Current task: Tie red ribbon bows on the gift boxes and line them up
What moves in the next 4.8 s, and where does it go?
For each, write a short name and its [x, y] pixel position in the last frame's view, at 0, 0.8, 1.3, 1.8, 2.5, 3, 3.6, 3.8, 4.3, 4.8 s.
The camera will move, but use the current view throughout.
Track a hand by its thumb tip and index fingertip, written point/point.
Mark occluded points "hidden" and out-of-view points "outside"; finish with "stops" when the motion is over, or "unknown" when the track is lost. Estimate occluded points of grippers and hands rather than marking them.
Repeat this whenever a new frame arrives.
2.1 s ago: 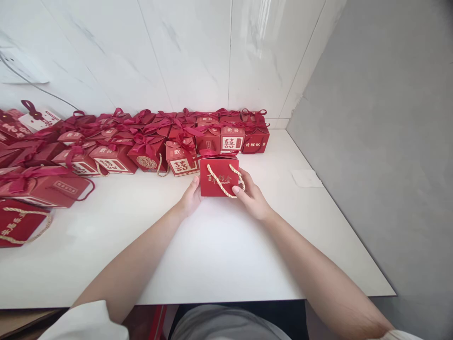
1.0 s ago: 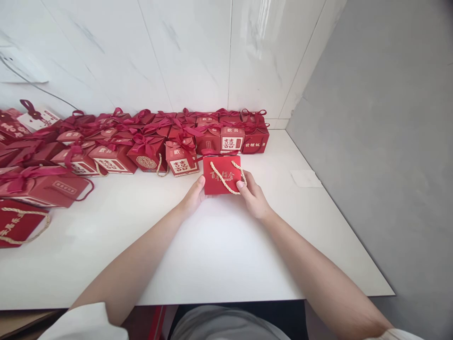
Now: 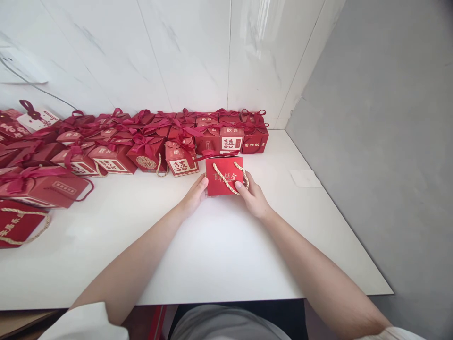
red gift box with ribbon bow and gold rope handles: [225, 177] [218, 168] [217, 170] [225, 169] [226, 170] [221, 176] [223, 177] [225, 179] [225, 176] [221, 177]
left hand: [207, 177]/[216, 170] [199, 171]/[208, 171] [205, 177]/[206, 172] [207, 179]/[211, 186] [210, 181]/[215, 187] [213, 187]/[208, 166] [224, 205]/[203, 159] [227, 207]/[207, 160] [223, 201]/[215, 171] [198, 179]/[212, 170]
right hand: [235, 182]/[233, 170] [232, 185]/[236, 163] [233, 188]/[236, 164] [242, 177]/[240, 168] [242, 178]/[242, 166] [243, 178]/[237, 168] [238, 184]/[235, 172] [238, 186]/[236, 174] [243, 186]/[236, 177] [242, 185]/[237, 172]

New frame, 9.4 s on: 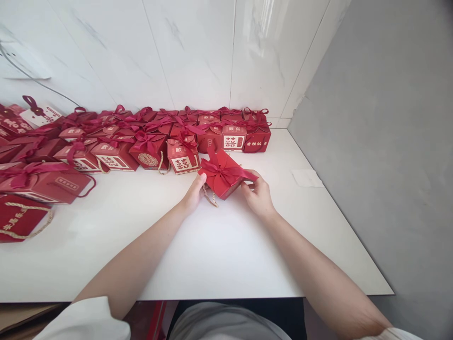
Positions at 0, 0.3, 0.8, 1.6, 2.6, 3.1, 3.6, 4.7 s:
red gift box with ribbon bow and gold rope handles: [222, 175] [223, 175] [223, 175] [223, 175] [222, 178] [224, 195] [227, 177] [227, 203]
left hand: [205, 173]/[214, 168] [205, 173]/[214, 168] [204, 173]/[214, 169] [204, 174]/[215, 168] [206, 179]/[211, 166] [205, 185]/[214, 169] [208, 184]/[210, 163] [218, 194]/[214, 188]
right hand: [244, 184]/[238, 173] [244, 183]/[238, 173] [244, 183]/[238, 173] [243, 184]/[238, 173] [242, 182]/[237, 174] [239, 181]/[230, 170] [238, 182]/[233, 165] [246, 199]/[244, 189]

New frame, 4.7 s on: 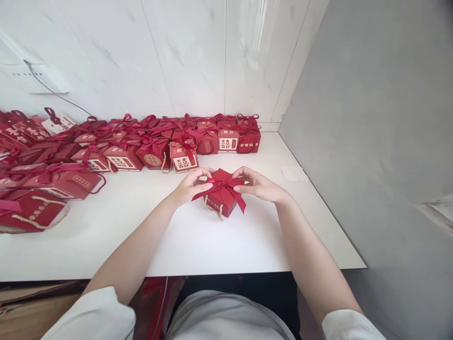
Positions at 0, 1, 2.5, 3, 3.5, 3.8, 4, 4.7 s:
red gift box with ribbon bow and gold rope handles: [221, 193] [218, 197] [216, 196] [217, 185] [214, 177] stops
left hand: [213, 185]/[210, 181] [211, 179]/[208, 192] [200, 191]/[215, 169] [212, 195]/[215, 174] [204, 175]/[211, 165] stops
right hand: [235, 188]/[235, 180] [227, 178]/[227, 178] [223, 180]/[223, 179] [242, 166]/[230, 164] [223, 184]/[226, 164] [222, 185]/[227, 164] [222, 185]/[227, 164] [225, 181]/[229, 163]

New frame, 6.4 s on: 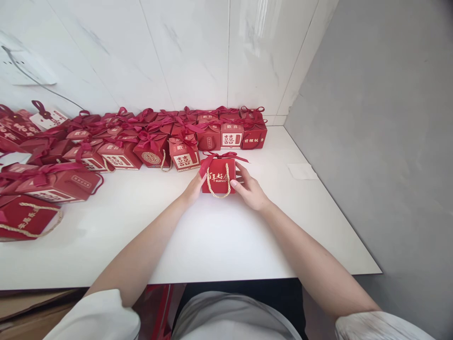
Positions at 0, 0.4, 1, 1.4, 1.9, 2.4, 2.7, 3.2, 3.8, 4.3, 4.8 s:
red gift box with ribbon bow and gold rope handles: [219, 175] [219, 175] [219, 174] [219, 174] [220, 176] [227, 177] [227, 177] [227, 178] [218, 172] [218, 169] [220, 164]
left hand: [206, 171]/[212, 160] [206, 171]/[211, 160] [206, 171]/[212, 159] [206, 171]/[211, 159] [208, 175]/[213, 162] [222, 198]/[208, 163] [222, 195]/[208, 163] [224, 199]/[209, 164] [215, 185]/[206, 159] [203, 169]/[211, 167] [213, 177]/[212, 161]
right hand: [230, 181]/[234, 161] [230, 181]/[234, 161] [230, 181]/[234, 161] [230, 180]/[233, 161] [230, 181]/[233, 161] [237, 191]/[231, 163] [238, 190]/[234, 158] [237, 190]/[232, 161] [236, 181]/[236, 159] [234, 177]/[242, 157] [231, 181]/[237, 157]

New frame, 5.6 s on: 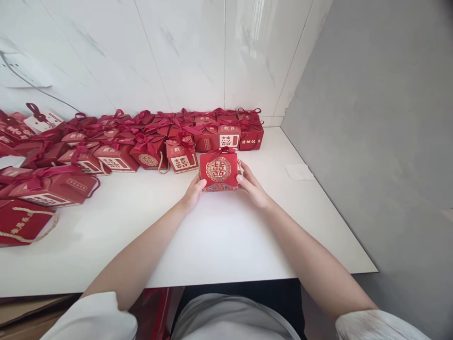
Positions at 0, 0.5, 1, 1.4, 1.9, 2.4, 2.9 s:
red gift box with ribbon bow and gold rope handles: [219, 171] [214, 181] [217, 190] [215, 191] [217, 182] [212, 185] [211, 187]
right hand: [236, 175]/[235, 157] [228, 202]/[233, 158] [245, 187]/[243, 188] [243, 185]/[243, 185] [263, 166]/[265, 161] [233, 192]/[236, 161] [224, 199]/[229, 163]

